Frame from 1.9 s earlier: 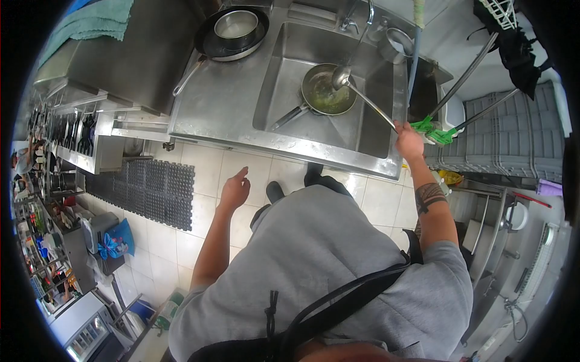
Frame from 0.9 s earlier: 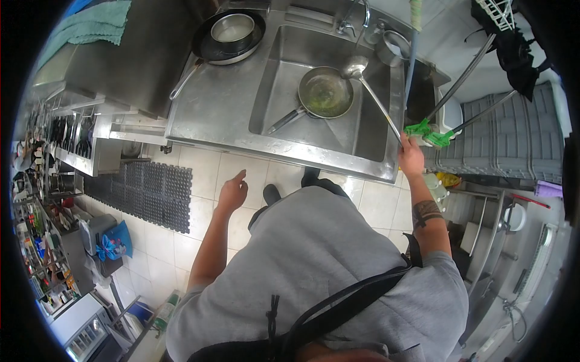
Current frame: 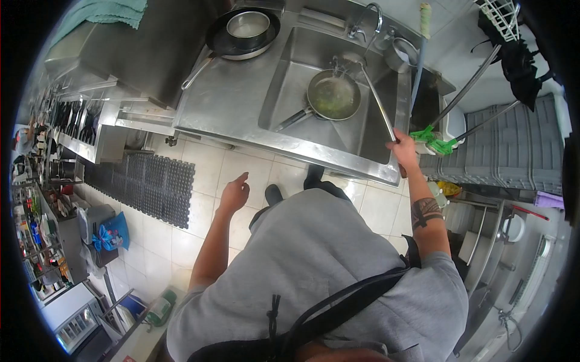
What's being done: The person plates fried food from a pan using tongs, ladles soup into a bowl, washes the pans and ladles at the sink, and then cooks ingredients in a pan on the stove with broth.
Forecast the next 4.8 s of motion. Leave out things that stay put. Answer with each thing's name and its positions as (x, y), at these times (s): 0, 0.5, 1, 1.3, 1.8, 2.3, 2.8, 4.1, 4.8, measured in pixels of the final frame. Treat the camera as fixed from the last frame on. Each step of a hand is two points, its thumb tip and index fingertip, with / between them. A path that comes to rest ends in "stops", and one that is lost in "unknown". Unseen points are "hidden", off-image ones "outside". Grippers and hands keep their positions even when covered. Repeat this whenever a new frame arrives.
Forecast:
long steel ladle: (369, 81) (365, 98) (342, 74) (317, 38) (304, 45) stops
bamboo wok brush: hidden hidden hidden hidden hidden outside outside (353, 94) (359, 108)
left hand: (245, 185)/(246, 174) (241, 191)/(243, 181) (234, 199)/(236, 189) (239, 196)/(241, 187) (283, 110)/(286, 102) (358, 73)/(359, 71) (346, 77)/(345, 77) (324, 122)/(319, 125) (312, 121)/(311, 123)
right hand: (394, 142)/(394, 131) (383, 123)/(381, 124) (357, 128)/(362, 118) (312, 91)/(320, 87) (290, 82)/(295, 83) (351, 54)/(346, 54) (383, 23)/(382, 23) (348, 96)/(351, 90) (353, 110)/(354, 112)

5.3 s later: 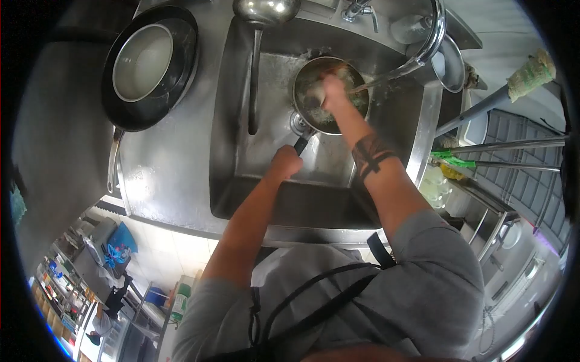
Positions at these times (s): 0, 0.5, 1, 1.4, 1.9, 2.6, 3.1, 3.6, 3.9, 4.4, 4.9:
bamboo wok brush: (328, 83) (336, 109) (345, 102) (359, 93) (356, 115) (337, 126) (341, 132) (322, 85) (368, 110) (335, 122) (349, 96)
left hand: (294, 163)/(293, 163) (293, 161)/(292, 161) (292, 159)/(290, 156) (291, 158)/(289, 155) (294, 161)/(291, 160) (293, 158)/(291, 157) (289, 162)/(289, 168) (295, 160)/(293, 161) (291, 162)/(290, 162) (288, 154)/(285, 152) (287, 156)/(284, 154)
right hand: (315, 81)/(306, 82) (328, 109)/(330, 109) (331, 112)/(332, 111) (353, 112)/(355, 111) (343, 120)/(344, 117) (331, 124)/(333, 121) (321, 132)/(315, 119) (313, 80)/(307, 84) (349, 116)/(351, 113) (327, 121)/(329, 119) (336, 106)/(338, 104)

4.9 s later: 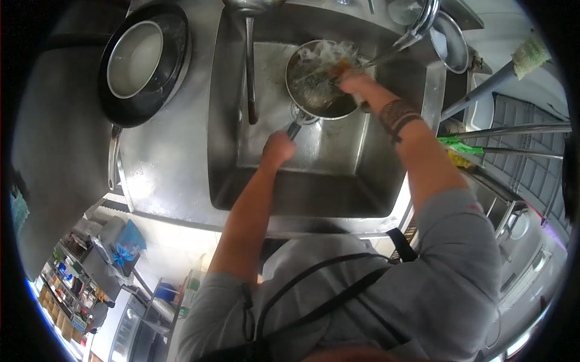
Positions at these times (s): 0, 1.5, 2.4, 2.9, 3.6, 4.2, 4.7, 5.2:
bamboo wok brush: (350, 81) (331, 98) (318, 68) (310, 106) (375, 90) (373, 114) (376, 89) (329, 104)
left hand: (288, 145)/(285, 143) (295, 147)/(294, 150) (296, 148)/(295, 151) (294, 148)/(293, 150) (289, 141)/(287, 137) (287, 141)/(286, 137) stops
right hand: (337, 91)/(339, 90) (326, 102)/(327, 102) (312, 59)/(309, 60) (307, 92)/(307, 89) (365, 101)/(369, 99) (355, 115)/(360, 112) (364, 110)/(364, 104) (319, 98)/(318, 92)

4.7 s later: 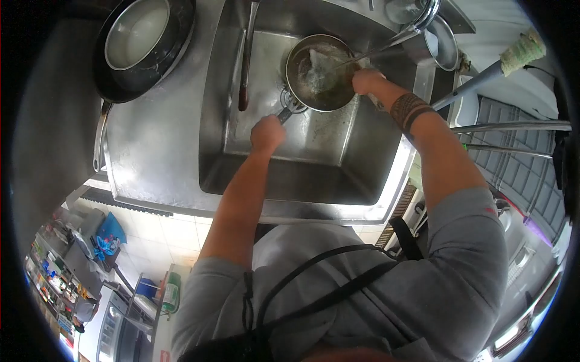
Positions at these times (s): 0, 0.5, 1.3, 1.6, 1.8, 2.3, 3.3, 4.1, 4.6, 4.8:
worn frying pan with black handle: (323, 73) (316, 69) (317, 70) (321, 71) (319, 73) (322, 74) (347, 102) (338, 70) (336, 67) (323, 78)
bamboo wok brush: (366, 82) (321, 93) (331, 64) (327, 77) (324, 99) (336, 104) hidden hidden hidden hidden
blue-gray scouring sponge: (431, 43) (431, 43) (431, 43) (431, 43) (431, 43) (431, 43) (431, 43) (431, 43) (431, 43) (410, 54)
left hand: (277, 128)/(275, 125) (274, 129)/(272, 126) (280, 131)/(277, 129) (283, 131)/(279, 128) (279, 133)/(275, 129) (282, 139)/(281, 142) (284, 191)/(282, 183) (283, 176)/(279, 164) (287, 169)/(281, 159) (276, 160)/(271, 149)
right hand: (354, 102)/(353, 97) (312, 87)/(310, 82) (326, 74)/(321, 69) (320, 86)/(321, 85) (309, 100)/(312, 100) (326, 108)/(327, 104) unknown

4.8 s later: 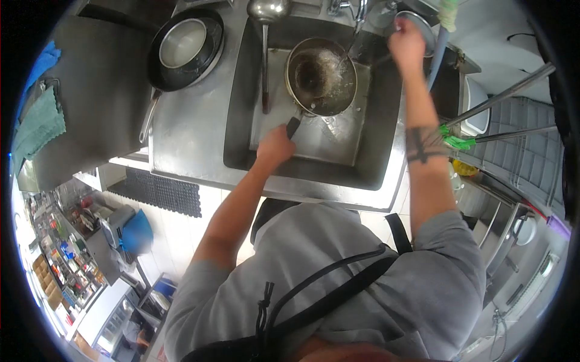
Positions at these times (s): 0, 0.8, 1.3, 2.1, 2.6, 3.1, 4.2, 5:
worn frying pan with black handle: (321, 77) (319, 97) (321, 97) (323, 98) (324, 98) (332, 102) stops
blue-gray scouring sponge: (393, 50) (324, 113) (319, 120) (325, 118) (341, 117) hidden (338, 111) (333, 109)
left hand: (286, 141)/(284, 134) (279, 144)/(278, 138) (282, 145)/(279, 141) (287, 147)/(283, 146) (287, 148)/(283, 150) (291, 158)/(289, 158) (293, 148)/(288, 149) (297, 150)/(293, 153)
right hand: (394, 35)/(392, 27) (323, 106)/(332, 94) (326, 114)/(323, 110) (330, 111)/(326, 104) (336, 127)/(334, 125) (309, 64)/(326, 74) (334, 110)/(332, 105) (341, 116)/(338, 115)

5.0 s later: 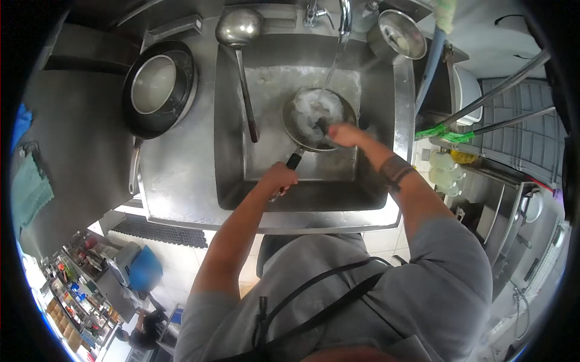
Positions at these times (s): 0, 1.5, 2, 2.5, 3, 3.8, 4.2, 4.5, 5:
worn frying pan with black handle: (319, 119) (323, 82) (333, 110) (288, 96) (327, 101) (329, 113) (308, 130) (283, 131) (192, 176)
blue-gray scouring sponge: (324, 127) (398, 30) stops
left hand: (292, 179)/(288, 183) (336, 70)/(343, 75) (320, 183)/(308, 186) (277, 166)/(270, 164) (308, 195)/(300, 191) (304, 200)/(296, 198) (282, 202)/(278, 199) (240, 190)/(240, 181) (218, 268)/(213, 265)
right hand: (332, 134)/(329, 133) (305, 55)/(297, 62) (328, 72)/(323, 70) (328, 73)/(326, 77) (308, 64)/(305, 67) (301, 90)/(300, 84) (314, 87)/(310, 81) (314, 158)/(310, 155) (322, 168)/(319, 166)

